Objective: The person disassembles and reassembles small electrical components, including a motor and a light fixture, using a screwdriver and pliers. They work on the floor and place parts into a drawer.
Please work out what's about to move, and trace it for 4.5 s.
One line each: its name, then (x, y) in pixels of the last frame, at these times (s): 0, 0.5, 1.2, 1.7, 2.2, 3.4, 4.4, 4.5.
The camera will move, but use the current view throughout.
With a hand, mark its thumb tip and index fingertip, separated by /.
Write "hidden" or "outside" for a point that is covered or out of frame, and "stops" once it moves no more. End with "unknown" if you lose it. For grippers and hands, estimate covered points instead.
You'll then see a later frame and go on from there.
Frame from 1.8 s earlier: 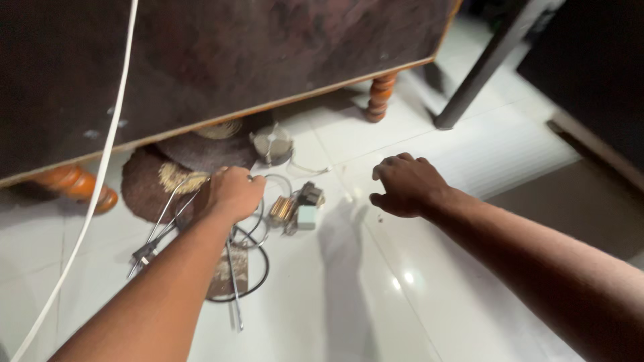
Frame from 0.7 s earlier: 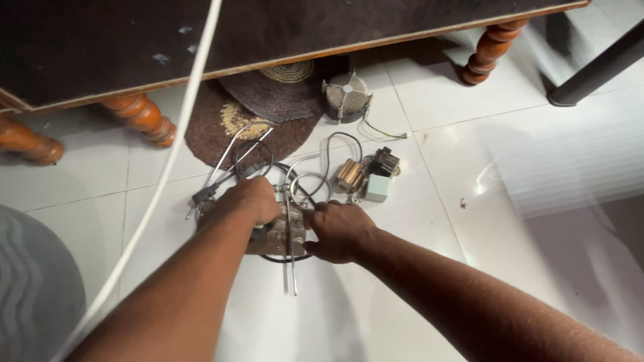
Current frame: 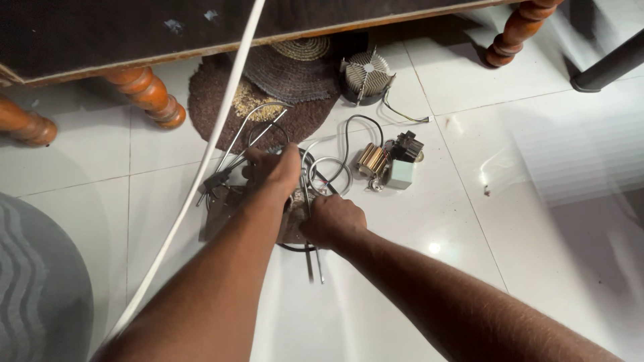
dark metal housing: (252, 173) (304, 163) (424, 152) (448, 154) (478, 151) (486, 137) (465, 128) (463, 131)
curved metal rod with socket fitting: (308, 204) (337, 163) (475, 172) (517, 168) (517, 154) (475, 154) (486, 127) (486, 127)
left hand: (292, 152)/(252, 158) (296, 142)/(291, 140) (454, 160)/(443, 151) (460, 133)/(458, 140) (499, 142)/(495, 123) (478, 154)/(474, 130) (461, 148)/(456, 115) (479, 151)/(463, 129)
right hand: (309, 225)/(322, 215) (352, 174)/(353, 192) (461, 169)/(448, 177) (500, 136)/(487, 153) (512, 125)/(496, 134) (559, 104)/(565, 82) (479, 158)/(482, 167) (478, 161)/(483, 169)

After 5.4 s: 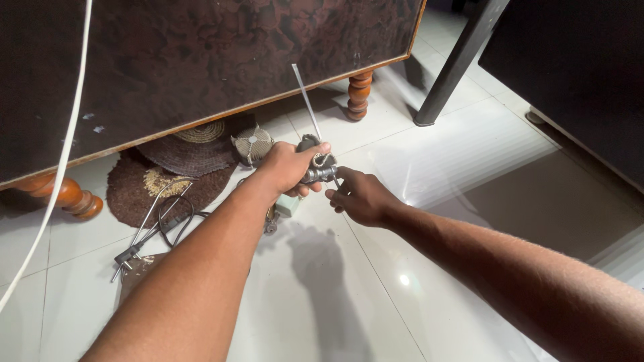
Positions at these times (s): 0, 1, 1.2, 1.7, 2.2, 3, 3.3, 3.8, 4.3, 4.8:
dark metal housing: (315, 161) (325, 155) (324, 162) (316, 167) (323, 169) (320, 190) (323, 184) (324, 194) (318, 184) (273, 176)
curved metal rod with socket fitting: (325, 161) (345, 163) (353, 154) (337, 163) (338, 188) (338, 172) (340, 158) (337, 162) (345, 160) (368, 163)
left hand: (329, 146)/(321, 169) (340, 161)/(329, 156) (343, 162)/(331, 168) (320, 134)/(305, 156) (330, 163)/(328, 150) (323, 186)/(320, 179) (335, 189)/(320, 171) (341, 193)/(335, 201) (341, 173)/(324, 188) (292, 162)/(283, 181)
right hand: (327, 193)/(331, 181) (344, 175)/(361, 177) (345, 167)/(363, 163) (346, 172)/(351, 169) (327, 222)/(337, 180) (331, 182)/(338, 167) (334, 160)/(343, 169) (331, 163)/(337, 175) (339, 145)/(349, 161) (368, 143)/(379, 129)

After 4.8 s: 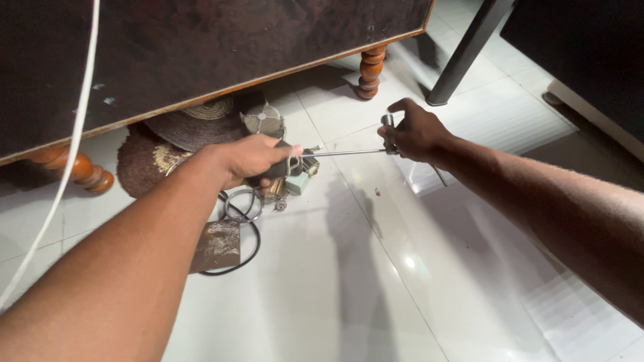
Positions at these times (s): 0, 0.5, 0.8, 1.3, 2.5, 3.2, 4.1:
dark metal housing: (282, 163) (257, 111) (273, 126) (333, 144) (319, 167) (321, 177) (342, 155)
curved metal rod with socket fitting: (380, 151) (372, 137) (370, 138) (327, 129) (335, 142) (342, 142) (354, 133)
left hand: (302, 149)/(292, 169) (232, 70)/(235, 97) (258, 97)/(269, 119) (342, 129)/(336, 137) (336, 157)/(330, 176) (338, 175)/(331, 186) (349, 174)/(328, 148)
right hand: (381, 130)/(393, 115) (381, 119)/(381, 109) (384, 122)/(387, 126) (347, 123)/(362, 124) (347, 160)/(343, 153) (354, 156)/(351, 149) (352, 145)/(356, 154)

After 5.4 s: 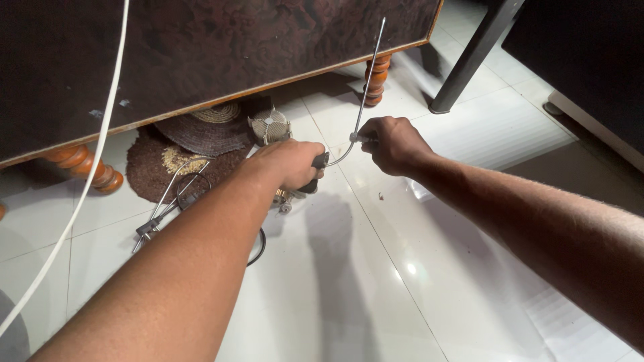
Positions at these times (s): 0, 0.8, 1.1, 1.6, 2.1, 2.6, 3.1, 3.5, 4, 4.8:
dark metal housing: (315, 169) (296, 161) (329, 147) (329, 143) (327, 165) (292, 183) (318, 158) (331, 154) (337, 148) (299, 171)
curved metal rod with socket fitting: (355, 132) (364, 137) (353, 136) (340, 130) (340, 140) (352, 148) (358, 173) (355, 167) (347, 140) (382, 146)
left hand: (319, 173)/(316, 166) (301, 161)/(292, 145) (330, 144)/(317, 129) (337, 166)/(318, 142) (336, 172)/(323, 177) (291, 202)/(287, 191) (313, 171)/(320, 156) (330, 165)/(322, 134) (348, 154)/(339, 153) (304, 175)/(298, 185)
right hand: (365, 145)/(363, 138) (370, 150)/(369, 146) (349, 143)/(355, 150) (340, 138)/(341, 142) (350, 154)/(343, 145) (369, 155)/(360, 155) (364, 179)/(369, 166) (358, 169)/(366, 147) (348, 132)/(349, 131) (388, 125)/(387, 133)

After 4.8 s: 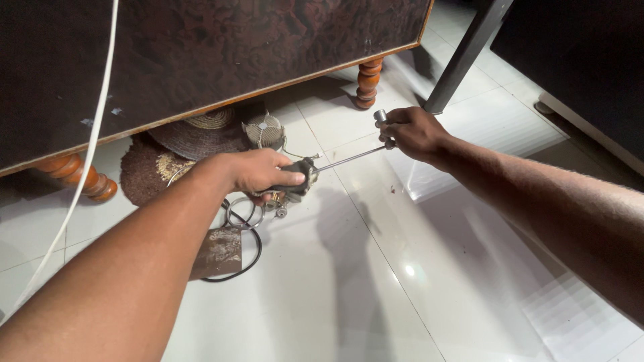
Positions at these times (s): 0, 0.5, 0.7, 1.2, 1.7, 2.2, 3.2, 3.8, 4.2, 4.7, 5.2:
dark metal housing: (297, 176) (283, 176) (310, 163) (316, 143) (328, 158) (320, 156) (318, 158) (293, 147) (303, 135) (328, 111) (429, 9)
curved metal rod with socket fitting: (378, 149) (368, 175) (358, 184) (343, 183) (347, 183) (341, 176) (329, 169) (348, 151) (371, 131) (414, 117) (579, 0)
left hand: (301, 179)/(296, 190) (288, 184)/(282, 168) (317, 169)/(313, 159) (323, 139)/(323, 129) (335, 167)/(334, 151) (325, 166)/(325, 152) (320, 169)/(327, 166) (307, 156)/(301, 160) (316, 150)/(298, 129) (345, 125)/(325, 105) (444, 5)/outside
right hand: (384, 128)/(383, 136) (371, 157)/(371, 161) (358, 172)/(362, 177) (350, 174)/(345, 170) (348, 176)/(349, 169) (346, 180)/(347, 168) (332, 176)/(336, 143) (354, 143)/(358, 140) (393, 119)/(385, 118) (431, 117)/(426, 119) outside

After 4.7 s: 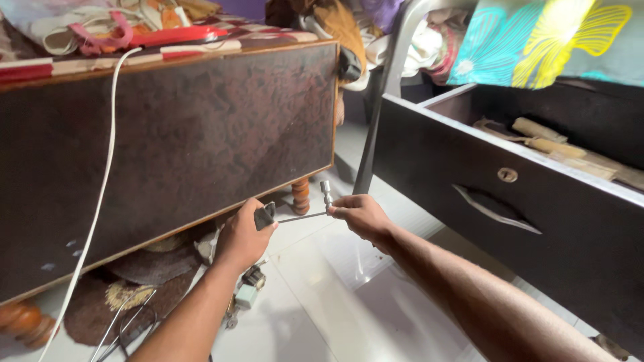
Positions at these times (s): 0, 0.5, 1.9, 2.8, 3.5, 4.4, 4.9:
dark metal housing: (264, 216) (306, 160) (469, 111) (468, 147) (470, 149) (470, 151) (468, 156)
curved metal rod with socket fitting: (322, 212) (382, 148) (506, 157) (521, 188) (522, 198) (533, 210) (527, 214)
left hand: (276, 223)/(261, 212) (314, 158)/(305, 153) (458, 117)/(462, 106) (462, 156)/(466, 143) (466, 159)/(466, 150) (469, 164)/(467, 155) (467, 169)/(466, 164)
right hand: (330, 211)/(332, 212) (398, 142)/(390, 142) (523, 163)/(523, 162) (535, 195)/(538, 194) (529, 189)/(539, 187) (538, 200)/(552, 203) (538, 206)/(548, 207)

